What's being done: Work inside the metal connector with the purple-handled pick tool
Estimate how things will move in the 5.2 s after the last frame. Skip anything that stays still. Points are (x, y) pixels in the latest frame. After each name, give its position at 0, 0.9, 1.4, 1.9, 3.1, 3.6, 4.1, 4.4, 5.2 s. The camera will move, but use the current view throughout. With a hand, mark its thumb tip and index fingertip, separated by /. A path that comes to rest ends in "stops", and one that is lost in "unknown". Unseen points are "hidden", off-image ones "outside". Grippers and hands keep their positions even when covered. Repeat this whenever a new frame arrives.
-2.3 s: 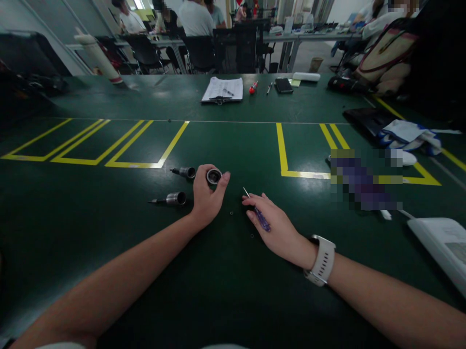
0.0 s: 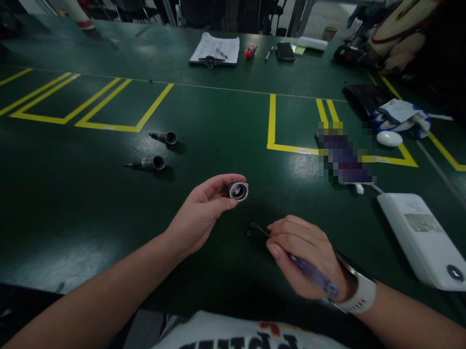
cylindrical metal connector: (238, 191) (250, 209) (247, 214) (245, 202) (247, 209) (245, 212) (240, 200) (241, 201) (249, 211)
purple-handled pick tool: (300, 264) (291, 272) (289, 275) (299, 220) (292, 262) (293, 263) (297, 228) (293, 249) (297, 267)
left hand: (239, 202)/(245, 180) (251, 217)/(259, 203) (251, 214)/(259, 209) (249, 209)/(252, 190) (253, 215)/(256, 202) (252, 210)/(257, 204) (247, 205)/(240, 189) (247, 205)/(242, 190) (252, 212)/(255, 200)
right hand: (272, 249)/(265, 255) (266, 254)/(256, 250) (265, 257)/(257, 254) (277, 214)/(276, 229) (269, 246)/(260, 242) (272, 251)/(262, 247) (275, 221)/(275, 242) (268, 240)/(267, 253) (272, 250)/(263, 248)

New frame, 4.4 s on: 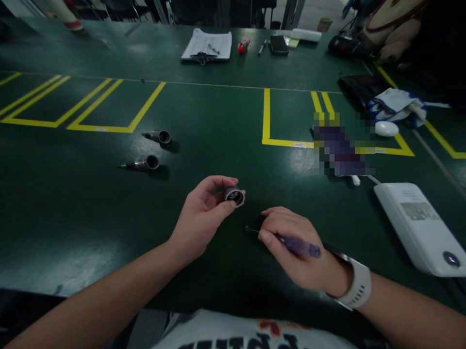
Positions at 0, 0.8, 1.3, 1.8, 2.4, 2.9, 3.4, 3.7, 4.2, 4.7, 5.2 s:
cylindrical metal connector: (234, 197) (243, 207) (243, 211) (239, 202) (229, 162) (210, 153) (215, 158) (213, 159) (216, 159) (222, 167) (220, 163)
purple-handled pick tool: (287, 242) (291, 260) (289, 260) (296, 256) (279, 178) (256, 156) (252, 172) (249, 169) (249, 165) (255, 167) (255, 173)
left hand: (241, 201)/(235, 186) (245, 208)/(248, 195) (243, 209)/(253, 204) (243, 204)/(247, 190) (240, 167)/(231, 160) (229, 154)/(218, 158) (229, 154)/(219, 162) (230, 156)/(218, 164) (230, 157)/(219, 163) (233, 163)/(225, 170) (228, 158)/(222, 166)
right hand: (263, 234)/(262, 248) (266, 244)/(256, 242) (264, 245)/(254, 241) (273, 246)/(259, 243) (255, 171)/(251, 181) (251, 157)/(239, 156) (238, 170)/(229, 174) (243, 164)/(231, 169) (251, 158)/(239, 165) (253, 159)/(244, 169) (246, 165)/(235, 174)

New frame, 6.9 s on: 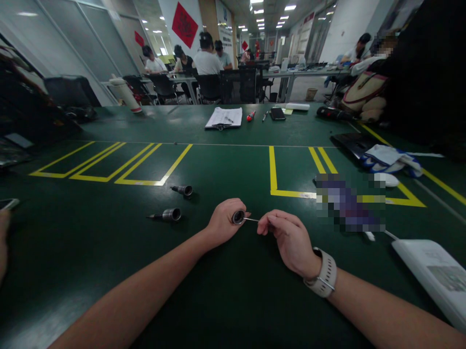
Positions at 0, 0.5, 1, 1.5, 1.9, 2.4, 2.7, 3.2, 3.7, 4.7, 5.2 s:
cylindrical metal connector: (238, 217) (238, 216) (237, 217) (239, 217) (239, 217) (237, 216) (240, 220) (241, 226) (241, 225) (244, 255) (234, 242)
purple-handled pick tool: (269, 224) (268, 229) (269, 224) (269, 227) (270, 222) (270, 224) (272, 224) (276, 224) (276, 225) (290, 281) (289, 281)
left hand: (250, 214)/(241, 221) (247, 212)/(241, 220) (252, 215)/(241, 221) (252, 217)/(242, 220) (252, 218)/(243, 222) (250, 215)/(242, 219) (250, 219)/(244, 223) (244, 224)/(244, 229) (244, 225)/(244, 229) (246, 251)/(246, 256) (242, 242)/(239, 246)
right hand: (268, 218)/(261, 227) (266, 221)/(257, 231) (269, 216)/(263, 225) (265, 220)/(257, 232) (269, 215)/(264, 225) (268, 216)/(262, 225) (270, 217)/(265, 226) (271, 217)/(268, 227) (272, 218)/(270, 229) (275, 275)/(274, 297) (277, 272)/(276, 294)

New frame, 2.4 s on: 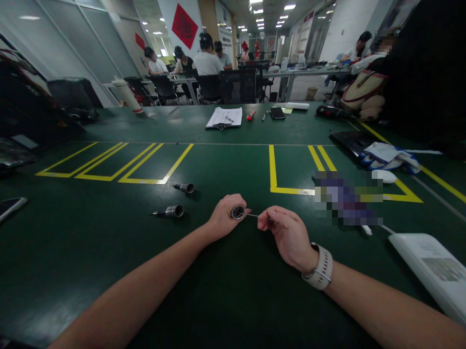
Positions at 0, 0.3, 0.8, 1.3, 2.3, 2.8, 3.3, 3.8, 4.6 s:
cylindrical metal connector: (237, 212) (240, 215) (242, 222) (241, 221) (245, 249) (235, 237) (235, 235) (234, 230) (236, 235)
purple-handled pick tool: (269, 218) (271, 219) (275, 218) (275, 219) (287, 271) (287, 271) (274, 259) (268, 258) (270, 256)
left hand: (250, 211)/(242, 215) (250, 215)/(245, 219) (244, 220)/(244, 224) (245, 221)/(244, 224) (246, 245)/(247, 250) (242, 237)/(240, 240) (243, 234)/(240, 238) (240, 230)/(237, 234) (239, 234)/(239, 237)
right hand: (268, 211)/(261, 220) (269, 212)/(264, 220) (270, 212)/(267, 221) (271, 213)/(269, 223) (273, 264)/(273, 285) (276, 262)/(274, 283) (262, 258)/(258, 265) (258, 260)/(249, 263) (258, 252)/(253, 263)

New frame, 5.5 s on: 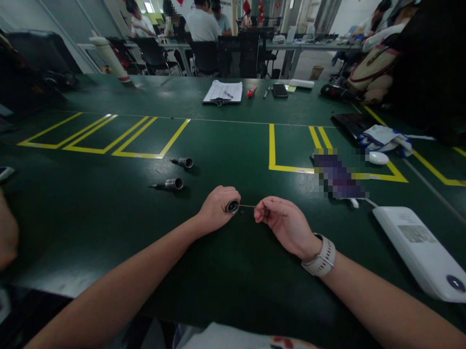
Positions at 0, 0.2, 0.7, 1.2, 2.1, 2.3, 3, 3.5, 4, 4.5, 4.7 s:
cylindrical metal connector: (232, 207) (233, 207) (232, 207) (234, 208) (235, 207) (235, 206) (234, 207) (232, 204) (230, 202) (231, 195) (232, 195)
purple-handled pick tool: (264, 208) (266, 211) (263, 209) (263, 210) (269, 218) (270, 217) (270, 221) (271, 216) (274, 212) (279, 204) (277, 207)
left hand: (237, 204)/(236, 209) (236, 205)/(236, 208) (236, 204)/(235, 209) (234, 205)/(235, 209) (234, 205)/(236, 208) (234, 205)/(236, 207) (232, 203)/(235, 206) (230, 202)/(233, 204) (233, 200)/(232, 203) (245, 204)/(238, 193) (246, 203)/(242, 191)
right hand: (264, 202)/(261, 209) (263, 206)/(258, 215) (263, 201)/(259, 208) (262, 205)/(257, 212) (258, 215)/(253, 226) (260, 213)/(255, 224) (260, 216)/(255, 228) (262, 212)/(258, 223) (267, 208)/(262, 217) (273, 200)/(266, 203) (272, 205)/(265, 209)

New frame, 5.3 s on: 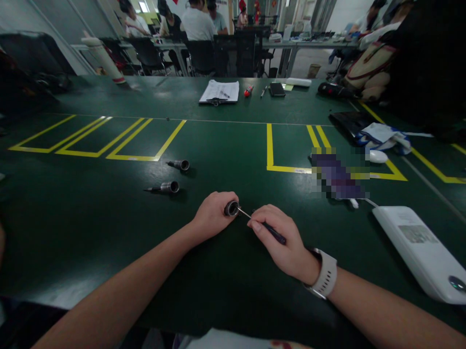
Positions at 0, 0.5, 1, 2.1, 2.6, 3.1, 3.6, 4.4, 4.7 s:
purple-handled pick tool: (264, 226) (266, 222) (265, 213) (267, 218) (268, 214) (265, 213) (267, 216) (267, 214) (265, 212)
right hand: (255, 225)/(249, 231) (257, 219)/(252, 229) (265, 206)/(260, 214) (261, 215)/(258, 229) (264, 209)/(260, 219) (264, 205)/(261, 212) (261, 211)/(258, 223) (263, 208)/(260, 216) (265, 204)/(262, 211)

